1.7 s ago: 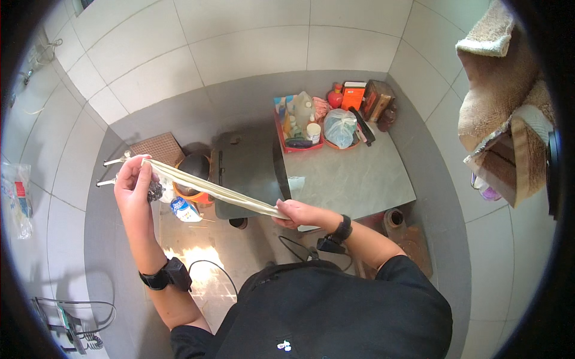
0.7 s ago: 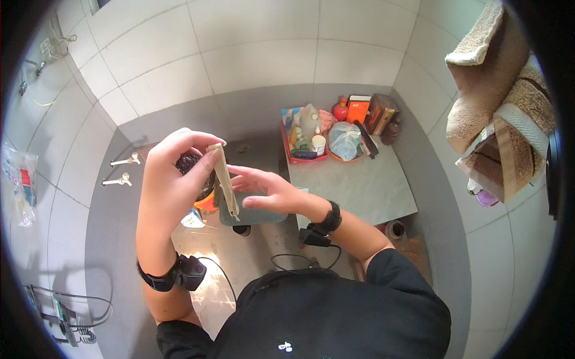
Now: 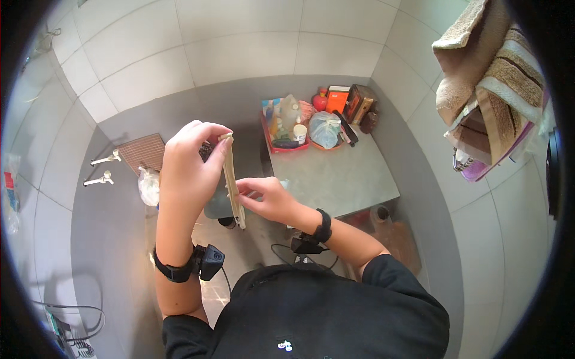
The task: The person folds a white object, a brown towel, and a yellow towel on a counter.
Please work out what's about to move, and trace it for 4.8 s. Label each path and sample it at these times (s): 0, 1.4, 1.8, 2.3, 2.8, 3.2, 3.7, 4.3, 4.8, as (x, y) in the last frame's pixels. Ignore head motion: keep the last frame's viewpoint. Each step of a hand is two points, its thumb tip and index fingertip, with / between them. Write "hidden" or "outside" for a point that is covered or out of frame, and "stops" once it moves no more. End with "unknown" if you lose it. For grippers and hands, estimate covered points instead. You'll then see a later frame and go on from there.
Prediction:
off-white fabric strap: (233, 182) (278, 166) (288, 164) (291, 166) (294, 151) (283, 136) (271, 144) (275, 157) (288, 160)
small dark patterned bundle: (206, 150) (259, 135) (275, 126) (276, 126) (277, 110) (243, 113) (245, 202) (241, 156) (251, 153)
left hand: (230, 139)/(228, 133) (288, 131)/(288, 123) (304, 125)/(304, 117) (301, 124)/(305, 117) (304, 109)/(304, 101) (266, 111)/(265, 104) (263, 206)/(264, 196) (264, 154)/(255, 128) (276, 159)/(273, 134)
right hand: (240, 196)/(234, 186) (271, 196)/(276, 182) (278, 191)/(282, 187) (286, 186)/(288, 177) (287, 171)/(290, 166) (281, 148)/(279, 142) (284, 119)/(272, 110) (282, 134)/(267, 130) (289, 135)/(282, 129)

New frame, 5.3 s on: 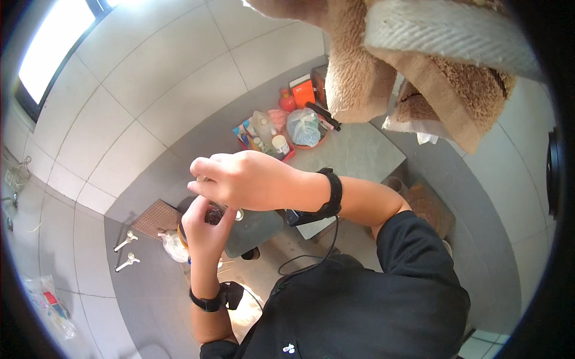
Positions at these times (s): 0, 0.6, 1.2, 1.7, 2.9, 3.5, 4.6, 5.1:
off-white fabric strap: (237, 214) (241, 208) (213, 192) (217, 205) (233, 236) (251, 247) (281, 245) (286, 223)
small dark patterned bundle: (214, 215) (218, 208) (235, 216) (232, 224) (204, 264) (206, 269) (249, 250) (238, 227)
left hand: (235, 204)/(223, 201) (240, 195)/(230, 194) (237, 192)/(236, 189) (228, 201)/(225, 195) (204, 244)/(204, 240) (220, 251)/(215, 241) (271, 250)/(274, 239) (265, 225)/(262, 216)
right hand: (221, 190)/(208, 182) (224, 189)/(208, 185) (230, 199)/(200, 162) (248, 223)/(232, 197) (264, 226)/(252, 224) (291, 248)/(278, 229) (285, 257)/(276, 238) (307, 236)/(289, 202)

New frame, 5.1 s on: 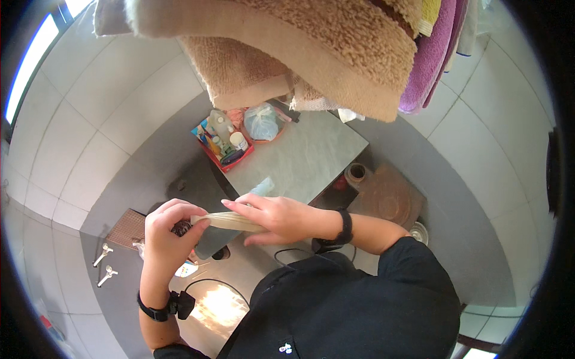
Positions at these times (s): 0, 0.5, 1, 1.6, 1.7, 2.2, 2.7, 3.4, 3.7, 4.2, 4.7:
off-white fabric strap: (228, 221) (212, 224) (203, 242) (198, 257) (197, 257) (187, 278) (202, 258) (205, 219) (191, 213) (181, 242) (193, 258)
small dark patterned bundle: (181, 228) (171, 230) (154, 241) (146, 254) (146, 254) (152, 253) (155, 241) (162, 212) (169, 237) (170, 257) (182, 275)
left hand: (207, 224)/(202, 215) (197, 227)/(195, 218) (179, 241)/(178, 232) (169, 252)/(169, 246) (168, 252)/(167, 247) (172, 258)/(172, 252) (176, 250)/(177, 244) (185, 216)/(185, 210) (175, 211)/(169, 191) (171, 231)/(169, 223) (200, 265)/(184, 253)
right hand: (253, 232)/(228, 199) (243, 233)/(220, 213) (226, 253)/(207, 233) (225, 271)/(212, 239) (226, 268)/(213, 239) (217, 270)/(198, 241) (202, 239)/(202, 262) (212, 212)/(218, 231) (208, 216)/(214, 221) (196, 255)/(194, 247) (203, 262)/(198, 252)

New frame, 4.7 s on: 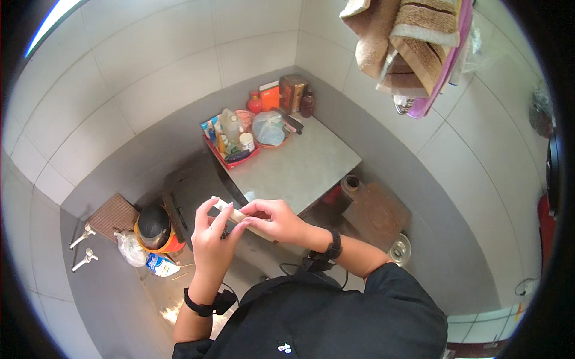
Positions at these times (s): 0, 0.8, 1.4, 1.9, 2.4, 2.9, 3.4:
off-white fabric strap: (239, 217) (310, 266) (334, 275) (308, 243) (257, 219) (254, 213) (255, 177)
small dark patterned bundle: (225, 234) (275, 271) (318, 290) (293, 259) (250, 235) (248, 226) (244, 186)
left hand: (246, 223)/(234, 208) (300, 267)/(296, 251) (333, 269)/(326, 266) (305, 237)/(302, 236) (255, 214)/(256, 215) (251, 213)/(251, 214) (249, 181)/(248, 177)
right hand: (248, 222)/(241, 214) (310, 261)/(299, 251) (342, 286)/(344, 258) (315, 260)/(321, 230) (269, 225)/(260, 209) (261, 214)/(249, 208) (264, 174)/(259, 174)

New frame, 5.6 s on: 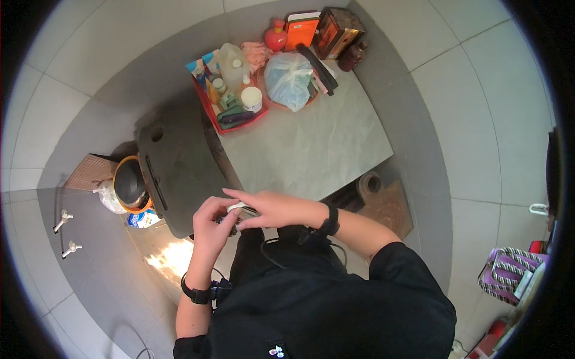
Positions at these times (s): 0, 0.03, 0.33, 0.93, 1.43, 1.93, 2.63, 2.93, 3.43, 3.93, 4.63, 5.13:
off-white fabric strap: (240, 209) (240, 208) (249, 203) (271, 203) (286, 202) (277, 199) (263, 219) (243, 207) (234, 154) (218, 113) (216, 110) (214, 108)
small dark patterned bundle: (230, 226) (230, 225) (238, 222) (259, 217) (269, 205) (264, 205) hidden hidden hidden hidden hidden hidden
left hand: (238, 211)/(236, 203) (238, 209)/(236, 202) (244, 201)/(244, 196) (264, 196)/(264, 197) (285, 208)/(285, 195) (280, 204)/(278, 192) (255, 227)/(255, 216) (236, 217)/(234, 208) (212, 192)/(205, 174) (191, 216)/(182, 199) (188, 219)/(177, 202) (191, 224)/(185, 213)
right hand: (244, 226)/(230, 192) (242, 225)/(229, 193) (248, 215)/(247, 210) (269, 214)/(273, 206) (288, 212)/(286, 208) (283, 208)/(284, 198) (269, 221)/(264, 226) (249, 208)/(241, 203) (244, 153)/(242, 153) (222, 113)/(225, 114) (221, 111)/(222, 114) (221, 135)/(222, 133)

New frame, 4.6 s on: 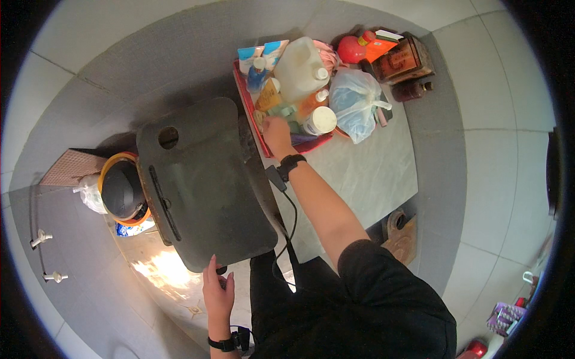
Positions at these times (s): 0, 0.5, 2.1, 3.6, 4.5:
left hand: (232, 276)/(215, 256) (232, 278)/(223, 264) (216, 285)/(221, 277) (290, 356)/(288, 354) outside
right hand: (267, 122)/(267, 125) (292, 175)/(290, 169) (336, 218)/(328, 212) unknown

